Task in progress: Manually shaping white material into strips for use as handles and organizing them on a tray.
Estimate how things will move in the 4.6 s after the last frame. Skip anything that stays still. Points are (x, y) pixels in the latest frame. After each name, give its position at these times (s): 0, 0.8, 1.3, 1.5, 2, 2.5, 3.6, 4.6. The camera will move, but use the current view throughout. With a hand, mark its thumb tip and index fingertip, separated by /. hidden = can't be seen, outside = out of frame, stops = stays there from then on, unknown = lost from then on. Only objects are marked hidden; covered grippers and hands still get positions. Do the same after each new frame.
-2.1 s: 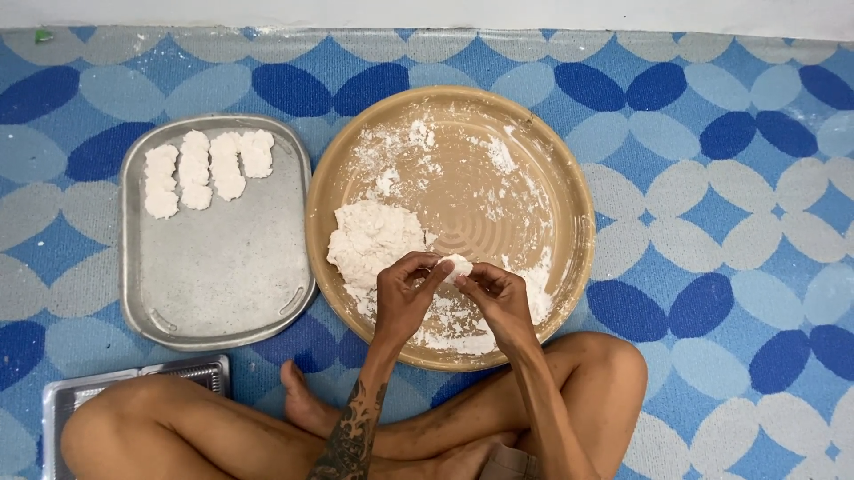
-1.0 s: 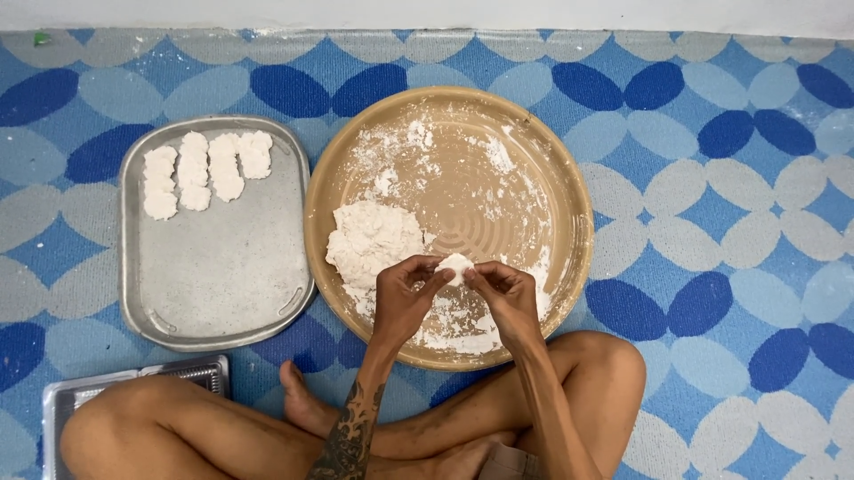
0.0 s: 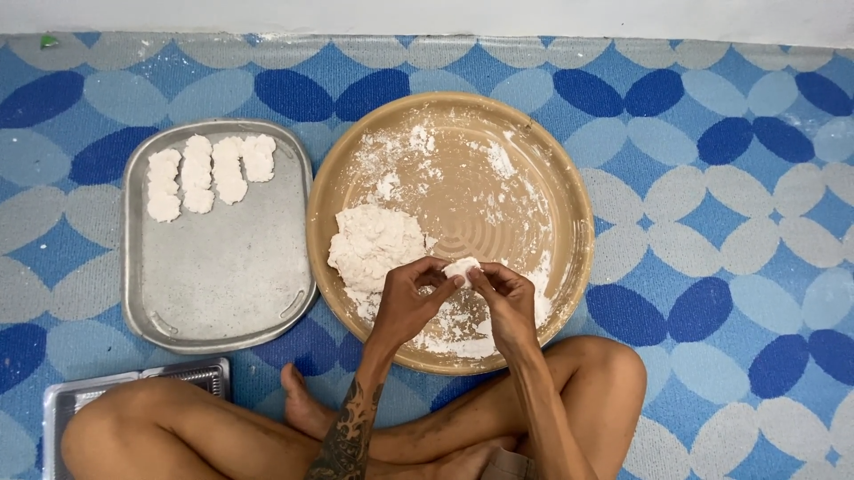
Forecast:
small white dough piece: (462, 268) (456, 267) (456, 271) (455, 271) (450, 267) (395, 252) (257, 181) (253, 180)
left hand: (461, 282)/(455, 271) (462, 284)/(453, 256) (454, 280)/(446, 260) (452, 281)/(448, 253) (446, 279)/(442, 253) (390, 260)/(389, 238) (245, 179)/(239, 166) (349, 259)/(349, 245)
right hand: (469, 272)/(468, 270) (466, 274)/(468, 270) (461, 276)/(466, 270) (461, 273)/(462, 267) (460, 270)/(460, 265) (404, 258)/(409, 248) (281, 180)/(286, 175) (401, 245)/(410, 217)

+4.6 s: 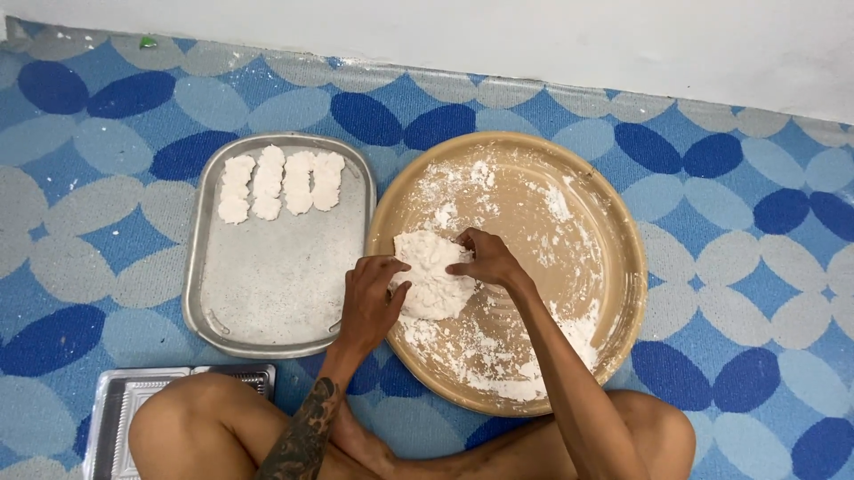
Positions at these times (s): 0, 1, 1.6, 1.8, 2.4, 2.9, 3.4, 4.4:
small white dough piece: hidden hidden hidden hidden (473, 258) (497, 242) (499, 264) (489, 285)
left hand: (407, 285)/(409, 271) (445, 291)/(446, 253) (449, 288)/(446, 251) (448, 290)/(447, 252) (446, 291)/(447, 253) (449, 290)/(449, 252) (465, 284)/(474, 251) (475, 298)/(476, 284)
right hand: (450, 275)/(459, 249) (458, 272)/(459, 261) (458, 264)/(461, 255) (460, 263)/(465, 253) (469, 273)/(476, 251) (492, 244)/(502, 233) (500, 274)/(506, 257) (480, 299)/(488, 280)

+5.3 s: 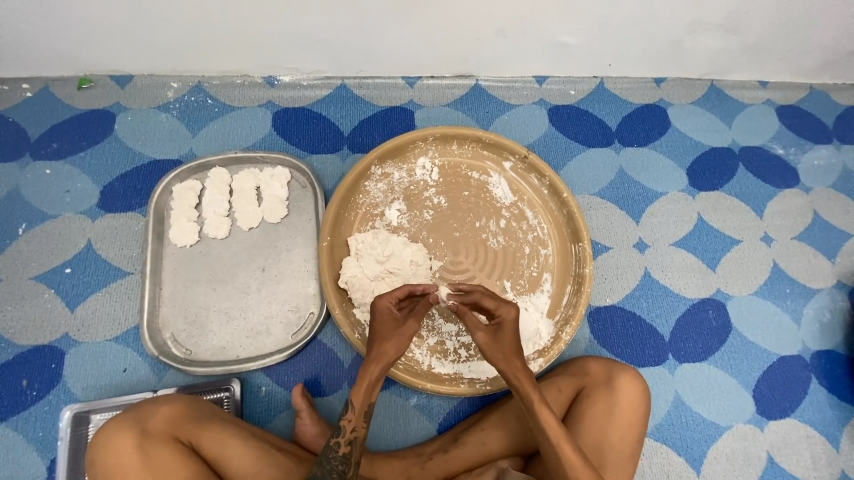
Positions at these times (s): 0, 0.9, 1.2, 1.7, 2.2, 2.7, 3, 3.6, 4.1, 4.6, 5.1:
small white dough piece: (443, 292) (453, 299) (456, 295) (454, 300) (456, 304) (458, 292) (460, 296) (456, 304) (451, 298) (453, 300) (459, 299)
left hand: (438, 299)/(436, 290) (454, 305)/(446, 288) (465, 307)/(450, 286) (460, 309)/(451, 300) (459, 308)/(453, 301) (454, 300)/(447, 291) (459, 302)/(450, 297) (452, 301)/(452, 298) (447, 295)/(448, 293) (452, 306)/(447, 301) (453, 305)/(449, 298)

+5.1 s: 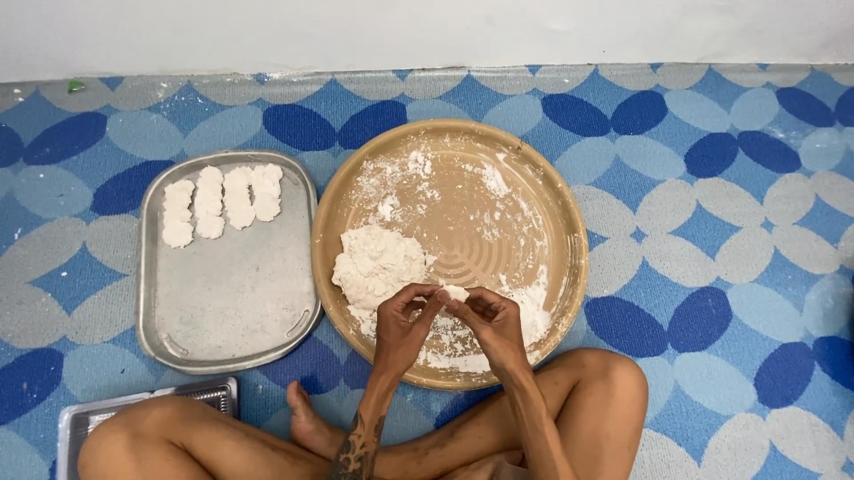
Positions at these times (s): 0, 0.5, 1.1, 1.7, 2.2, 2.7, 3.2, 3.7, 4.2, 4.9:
right hand: (451, 305)/(455, 302) (456, 307)/(458, 301) (456, 302)/(458, 296) (460, 298)/(461, 296) (464, 300)/(462, 295) (456, 310)/(459, 299) (460, 303)/(464, 298) (466, 295)/(465, 294) (459, 305)/(460, 300) (459, 305)/(459, 300)

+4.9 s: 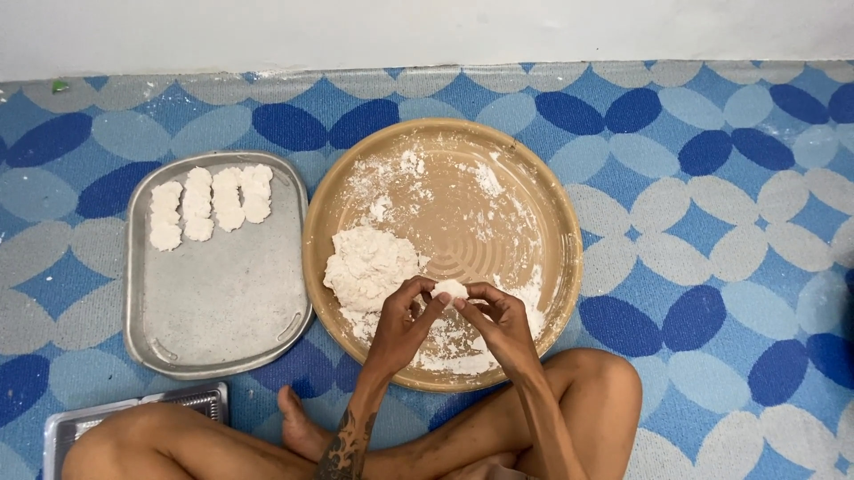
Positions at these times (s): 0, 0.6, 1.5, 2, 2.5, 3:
small white dough piece: (450, 291) (448, 292) (452, 296) (447, 293) (521, 311) (528, 299)
left hand: (447, 297)/(445, 298) (441, 293)/(440, 298) (448, 300)/(447, 301) (449, 296)/(447, 298) (432, 306)/(430, 292) (430, 315)/(430, 296)
right hand: (453, 307)/(454, 301) (464, 309)/(470, 289) (456, 312)/(460, 316) (454, 310)/(459, 314) (520, 312)/(523, 309) (526, 307)/(533, 296)

